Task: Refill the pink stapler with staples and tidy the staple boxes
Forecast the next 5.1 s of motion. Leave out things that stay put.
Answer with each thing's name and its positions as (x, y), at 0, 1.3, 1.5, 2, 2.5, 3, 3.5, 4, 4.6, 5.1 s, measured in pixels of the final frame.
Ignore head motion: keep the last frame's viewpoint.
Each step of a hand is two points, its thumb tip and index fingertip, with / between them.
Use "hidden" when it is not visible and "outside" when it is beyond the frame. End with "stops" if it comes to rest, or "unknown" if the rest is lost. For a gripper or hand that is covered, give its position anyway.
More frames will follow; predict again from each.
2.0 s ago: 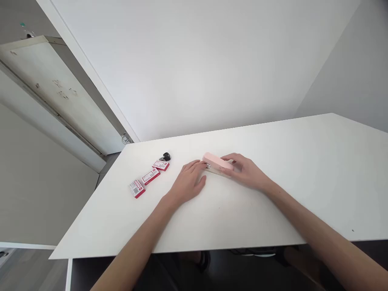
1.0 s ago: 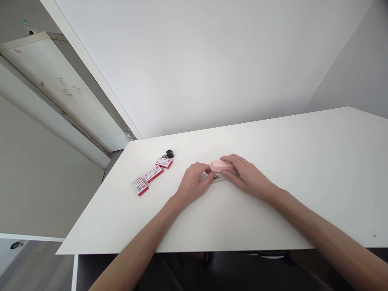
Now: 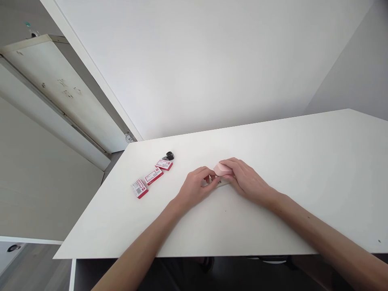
pink stapler: (223, 173) (230, 169) (231, 164) (228, 164) (227, 164) (227, 164) (227, 164) (232, 163) stops
red and white staple box: (154, 175) (154, 175) (154, 175) (154, 175) (154, 175) (151, 177) (160, 168) (205, 178) (205, 179) (207, 175)
left hand: (219, 179)/(217, 182) (220, 183)/(219, 176) (215, 177)/(216, 172) (209, 173)/(211, 167) (202, 173)/(200, 161) (149, 184)/(142, 177) (152, 177)/(157, 173) (198, 188)/(189, 172) (198, 187)/(194, 175) (194, 184)/(194, 174)
right hand: (226, 173)/(218, 168) (243, 153)/(239, 145) (249, 147)/(252, 138) (251, 155)/(252, 149) (250, 157)/(252, 151) (249, 155)/(246, 150) (240, 160)/(237, 160) (221, 177)/(218, 177) (218, 180)/(210, 181) (224, 173)/(218, 181)

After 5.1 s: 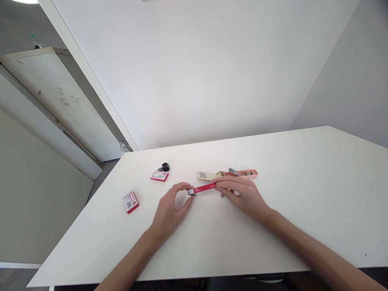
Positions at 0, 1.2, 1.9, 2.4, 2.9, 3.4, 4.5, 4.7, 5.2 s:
red and white staple box: (203, 188) (202, 188) (171, 182) (165, 185) (159, 188) (153, 190) stops
strip of metal staples: hidden (195, 223) (195, 223) (195, 223) (195, 225) (206, 198) (193, 206) (195, 196) (201, 189)
left hand: (190, 197)/(190, 187) (193, 195)/(193, 190) (162, 180)/(168, 176) (168, 189)/(161, 179) (170, 190)/(171, 187) (192, 203)/(193, 212) (194, 172)/(192, 183) (193, 172)/(192, 184) (199, 179)/(197, 189)
right hand: (220, 187)/(214, 194) (215, 187)/(213, 187) (214, 193)/(210, 185) (212, 205)/(210, 205) (195, 230)/(198, 228) (208, 202)/(208, 200) (195, 208)/(194, 206) (195, 197)/(194, 197) (201, 187)/(197, 190)

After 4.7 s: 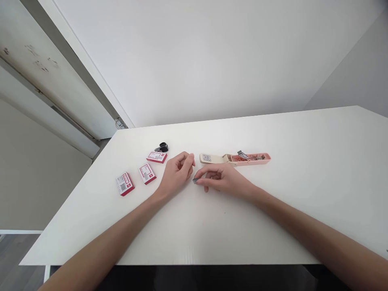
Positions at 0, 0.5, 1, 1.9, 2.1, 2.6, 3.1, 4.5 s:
pink stapler: (235, 159) (235, 159) (235, 159) (235, 159) (235, 159) (235, 159) (229, 161) (220, 157)
strip of metal staples: (195, 181) (202, 174) (206, 172) (206, 166) (205, 165) (206, 163) (223, 143) (226, 149)
left hand: (194, 155)/(192, 168) (201, 163)/(198, 174) (207, 174)/(203, 169) (206, 164)/(201, 170) (206, 164)/(200, 170) (194, 157)/(197, 157) (203, 172)/(209, 158) (199, 170)/(196, 152)
right hand: (195, 183)/(194, 182) (204, 173)/(198, 176) (207, 169)/(199, 174) (202, 171)/(205, 169) (205, 168)/(205, 166) (206, 167)/(205, 166) (224, 146)/(223, 146) (232, 151)/(229, 153)

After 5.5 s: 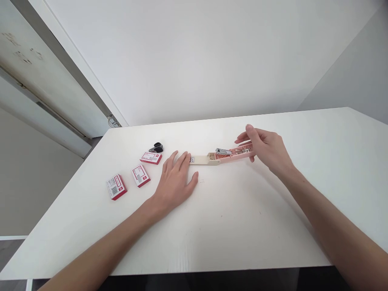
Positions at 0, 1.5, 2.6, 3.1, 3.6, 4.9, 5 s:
red and white staple box: (141, 175) (141, 175) hidden (135, 174) hidden (188, 172) (192, 171)
red and white staple box: (116, 187) (116, 187) (116, 187) hidden hidden (180, 171) (184, 171)
red and white staple box: (152, 158) (152, 158) (152, 158) (152, 158) (177, 172) (211, 173) (211, 173)
left hand: (196, 172)/(192, 154) (197, 177)/(194, 151) (169, 156)/(148, 141) (147, 172)/(135, 154) (176, 186)/(171, 163) (201, 186)/(193, 165) (206, 185)/(196, 163)
right hand: (246, 124)/(240, 144) (215, 162)/(210, 140) (215, 164)/(216, 136) (217, 167)/(215, 136) (216, 161)/(215, 137) (219, 154)/(209, 149) (218, 155)/(209, 149)

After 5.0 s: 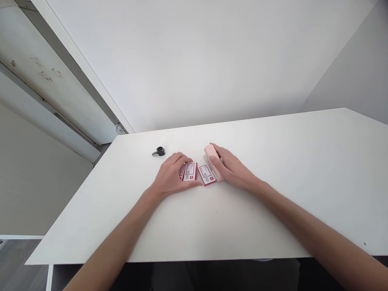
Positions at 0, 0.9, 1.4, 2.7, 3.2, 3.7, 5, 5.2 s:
pink stapler: (213, 160) (206, 164) (208, 167) (209, 169) stops
red and white staple box: (190, 171) (197, 174) stops
small black staple remover: (159, 151) (159, 151) (159, 151) (159, 151) (165, 148) (193, 157) (199, 158) (199, 158)
left hand: (203, 184)/(194, 164) (220, 182)/(199, 152) (199, 169)/(196, 154) (197, 161)/(198, 154) (179, 161)/(172, 148) (184, 169)/(187, 149) (187, 166)/(198, 158) (189, 166)/(199, 158)
right hand: (212, 157)/(206, 152) (203, 164)/(203, 153) (203, 164)/(205, 152) (203, 166)/(207, 154) (207, 159)/(209, 151) stops

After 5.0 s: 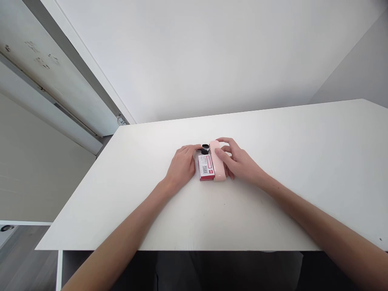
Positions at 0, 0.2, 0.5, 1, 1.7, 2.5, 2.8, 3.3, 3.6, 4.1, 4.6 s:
pink stapler: (218, 161) (218, 161) (217, 161) (218, 161) (218, 160) (218, 161) (217, 161) (217, 161) (217, 161) (251, 156) (321, 144)
small black staple remover: (205, 149) (205, 149) (204, 149) (204, 150) (204, 151) (203, 154) (202, 155) (202, 155) (204, 154) (232, 148) (294, 138)
left hand: (192, 157)/(203, 149) (194, 156)/(205, 149) (196, 154)/(204, 150) (195, 154)/(202, 153) (193, 156)/(200, 155) (187, 158)/(198, 151) (178, 152)/(182, 142) (169, 147)/(170, 140) (172, 147)/(174, 141) (177, 149)/(181, 144) (177, 148)/(181, 143)
right hand: (216, 149)/(215, 143) (216, 149)/(215, 143) (216, 148)/(215, 143) (216, 149)/(215, 144) (216, 148)/(216, 144) (216, 148)/(215, 144) (225, 142)/(222, 138) (183, 197)/(178, 180) (186, 195)/(183, 176) (211, 174)/(207, 154) (286, 152)/(272, 142)

